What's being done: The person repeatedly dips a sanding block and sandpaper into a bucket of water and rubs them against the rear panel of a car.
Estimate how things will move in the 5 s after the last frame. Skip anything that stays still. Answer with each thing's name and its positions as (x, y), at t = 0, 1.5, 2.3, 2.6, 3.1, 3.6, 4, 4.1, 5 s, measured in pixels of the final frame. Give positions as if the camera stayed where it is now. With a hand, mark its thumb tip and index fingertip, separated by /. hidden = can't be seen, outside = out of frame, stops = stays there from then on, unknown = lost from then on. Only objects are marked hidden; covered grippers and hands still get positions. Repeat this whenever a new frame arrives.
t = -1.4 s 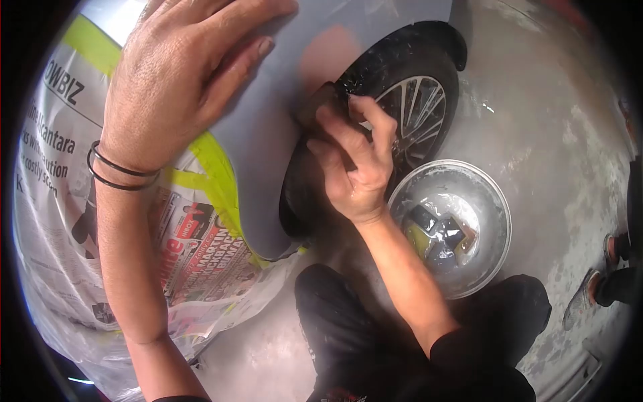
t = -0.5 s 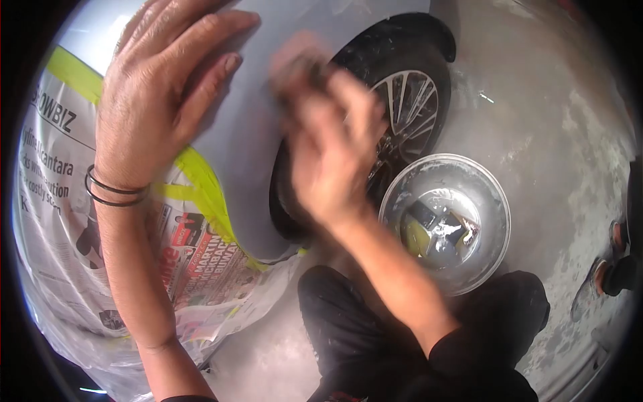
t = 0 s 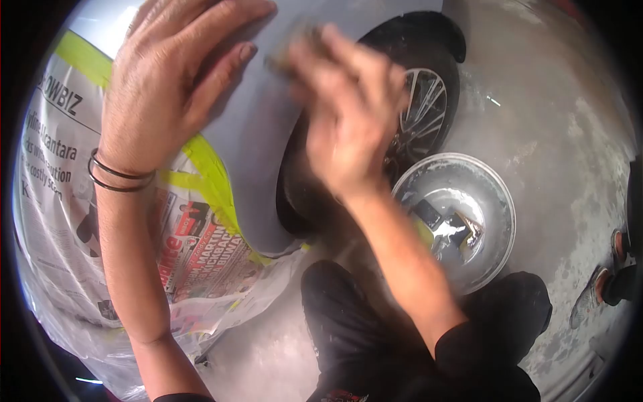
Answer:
wooden sanding block: (304, 62) (309, 76) (303, 97) (302, 96) (343, 55) (312, 91) (326, 108) (327, 74) (310, 67)
black sandpaper piece: (296, 52) (302, 63) (296, 81) (294, 78) (331, 30) (305, 71) (318, 92) (315, 55) (305, 56)
left hand: (241, 49)/(249, 15) (256, 49)/(263, 10) (252, 43)/(274, 1) (253, 43)/(272, 2) (258, 54)/(266, 10) (253, 56)/(263, 11) (254, 54)/(258, 10) (259, 55)/(262, 11) (257, 58)/(264, 13)
right hand: (307, 98)/(295, 68) (295, 102)/(310, 60) (298, 88)/(321, 65) (292, 90)/(317, 66) (308, 63)/(334, 40) (298, 89)/(319, 60) (306, 117)/(315, 81) (307, 99)/(314, 62) (307, 92)/(305, 58)

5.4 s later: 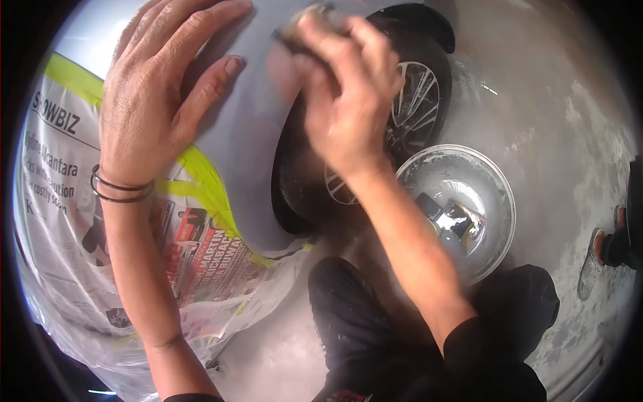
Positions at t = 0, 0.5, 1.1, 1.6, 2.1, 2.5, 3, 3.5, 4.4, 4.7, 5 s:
wooden sanding block: (309, 40) (493, 60) (495, 98) (516, 123) outside hidden hidden outside hidden outside hidden
black sandpaper piece: (304, 27) (501, 38) (508, 66) (519, 94) outside hidden hidden hidden hidden outside hidden
left hand: (244, 64)/(243, 14) (329, 103)/(329, 35) (440, 223)/(432, 214) (448, 203)/(439, 204) unknown
right hand: (310, 66)/(312, 31) (498, 49)/(510, 34) (511, 72)/(510, 59) (521, 101)/(522, 83) unknown

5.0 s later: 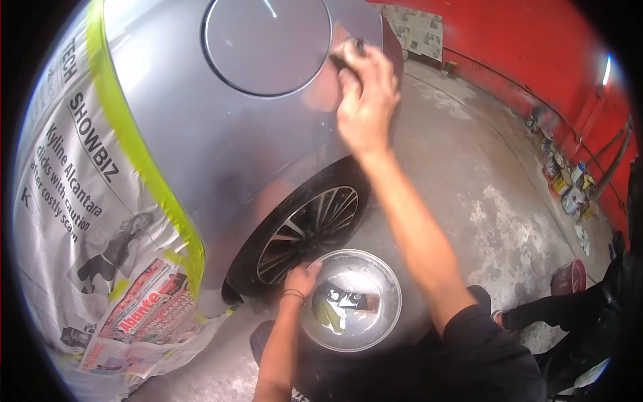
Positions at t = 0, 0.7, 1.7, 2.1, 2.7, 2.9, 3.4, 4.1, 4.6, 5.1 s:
wooden sanding block: (348, 64) (359, 78) (370, 160) (428, 160) (328, 121) (346, 69) (335, 97) (376, 90) (381, 127) (382, 106)
black sandpaper piece: (346, 54) (362, 49) (371, 123) (431, 124) (330, 98) (354, 29) (332, 81) (376, 81) (381, 118) (382, 97)
left hand: (320, 263)/(310, 266) (320, 262)/(311, 267) (360, 302)/(357, 299) (368, 276)/(364, 286) (322, 240)/(324, 234) (315, 266)/(306, 249) (320, 269)/(308, 260) stops
right hand: (341, 86)/(338, 63) (350, 65)/(362, 49) (363, 141)/(373, 119) (429, 134)/(430, 117) (324, 94)/(343, 75) (346, 32)/(362, 25) (329, 84)/(345, 67) (370, 103)/(380, 85) (374, 128)/(385, 110) (378, 109)/(386, 92)

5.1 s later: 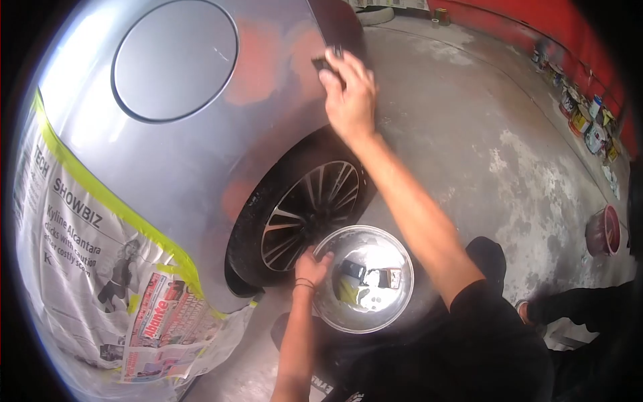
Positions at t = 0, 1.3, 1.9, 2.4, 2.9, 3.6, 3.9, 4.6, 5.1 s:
wooden sanding block: (329, 72) (262, 41) (245, 110) (335, 145) (425, 209) (270, 80) (259, 98) (252, 22) (255, 14)
black sandpaper piece: (325, 63) (255, 32) (238, 102) (326, 115) (424, 200) (266, 72) (253, 89) (245, 16) (247, 9)
left hand: (330, 253)/(318, 246) (329, 255)/(320, 247) (327, 253)/(319, 247) (351, 259)/(348, 257) (363, 265)/(369, 263) (279, 222)/(280, 205) (336, 250)/(316, 238) (331, 249)/(318, 235) (333, 248)/(321, 235)
right hand: (324, 77)/(327, 56) (265, 55)/(256, 34) (248, 115)/(238, 92) (324, 128)/(328, 104) (425, 213)/(425, 199) (269, 91)/(269, 64) (260, 105)/(246, 83) (269, 25)/(245, 16) (276, 33)/(247, 21)

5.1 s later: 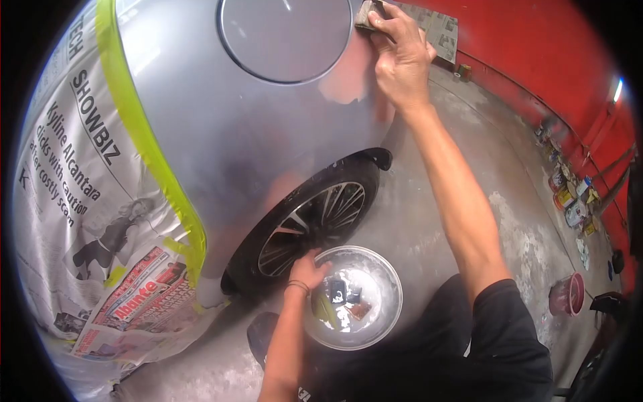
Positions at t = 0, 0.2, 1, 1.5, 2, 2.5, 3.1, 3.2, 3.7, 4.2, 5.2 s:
wooden sanding block: (374, 24) (348, 92) (333, 117) (369, 63) (361, 72) (357, 99) (376, 48) (358, 81) (389, 257) hidden hidden
black sandpaper piece: (370, 15) (344, 83) (330, 108) (366, 52) (357, 62) (353, 90) (372, 38) (354, 71) (376, 228) hidden hidden
clear plastic bucket: (350, 298) (350, 298) (350, 298) (350, 298) (350, 298) (350, 298) (350, 298) (350, 298) (359, 292) (384, 272) (423, 244)
left hand: (330, 264)/(318, 249) (329, 264)/(318, 249) (348, 255)/(339, 247) (345, 258)/(337, 252) (346, 259)/(338, 250) (346, 258)/(338, 251) (347, 258)/(337, 248) (347, 258)/(337, 245) (349, 242)/(346, 239) (369, 227)/(366, 225) (398, 207)/(390, 212)
right hand: (379, 50)/(367, 27) (359, 108)/(343, 83) (328, 128)/(334, 102) (355, 79)/(363, 59) (358, 86)/(357, 62) (359, 104)/(353, 83) (368, 62)/(373, 42) (356, 92)/(359, 70) (389, 228)/(372, 223) (376, 267)/(378, 268) (400, 256)/(397, 254)

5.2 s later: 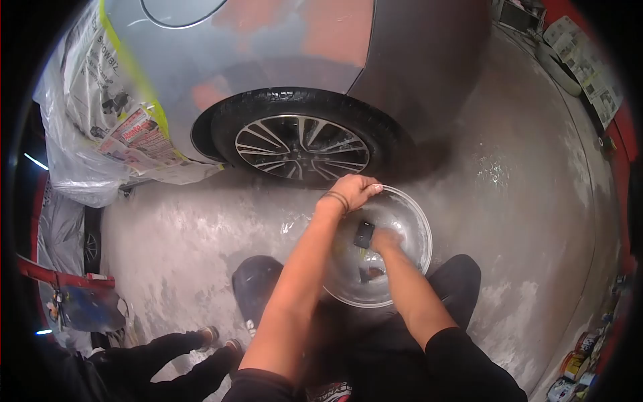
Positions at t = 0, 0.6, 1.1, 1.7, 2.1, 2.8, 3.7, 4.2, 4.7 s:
wooden sanding block: hidden hidden (415, 231) (417, 209) (434, 220) (406, 219) (386, 209) (390, 210) (393, 200)
black sandpaper piece: hidden hidden (405, 200) (403, 198) (409, 201) (382, 194) (381, 199) (386, 194) (390, 188)
clear plastic bucket: (374, 246) (386, 242) (381, 243) stops
left hand: (381, 188)/(377, 188) (411, 186)/(407, 187) (374, 157)/(385, 156) (398, 194)/(409, 187) (401, 195)/(408, 180) (372, 185)/(401, 185) (369, 192)/(393, 189) (373, 190)/(394, 184) (382, 193)/(395, 184)
right hand: (376, 242)/(379, 238) (390, 245)/(394, 240) (416, 192)/(407, 192) (413, 223)/(424, 190) (436, 199)/(435, 196) (414, 201)/(409, 192) (380, 211)/(396, 190) (384, 208)/(398, 192) (381, 214)/(394, 199)

